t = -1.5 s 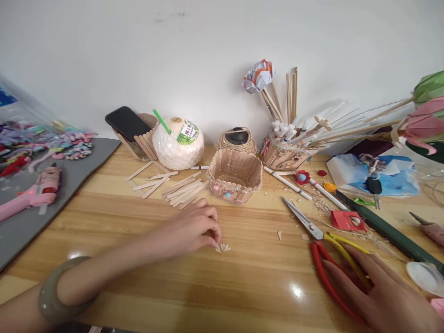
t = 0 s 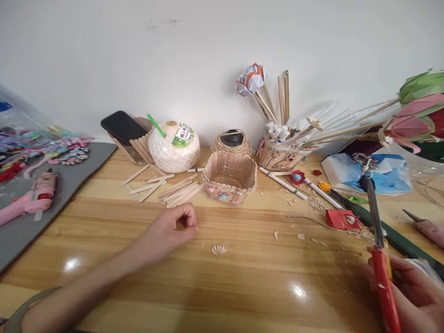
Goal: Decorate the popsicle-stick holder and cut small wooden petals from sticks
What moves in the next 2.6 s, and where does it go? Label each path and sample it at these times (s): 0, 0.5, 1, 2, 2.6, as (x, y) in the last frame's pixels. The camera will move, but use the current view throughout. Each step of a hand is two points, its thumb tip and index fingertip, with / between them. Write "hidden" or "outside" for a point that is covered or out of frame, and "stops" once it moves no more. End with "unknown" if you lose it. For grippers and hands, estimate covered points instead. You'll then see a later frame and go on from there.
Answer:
red and yellow handled scissors: (379, 250) (381, 253) (390, 258) (403, 272) (389, 270)
left hand: (200, 228)/(191, 229) (215, 215)/(205, 230) (234, 227)/(225, 229) (273, 252)/(255, 253) (274, 257)/(255, 254)
right hand: (360, 259)/(364, 254) (369, 266)/(371, 257) (366, 272)/(374, 258) (369, 283)/(375, 265) (362, 283)/(370, 266)

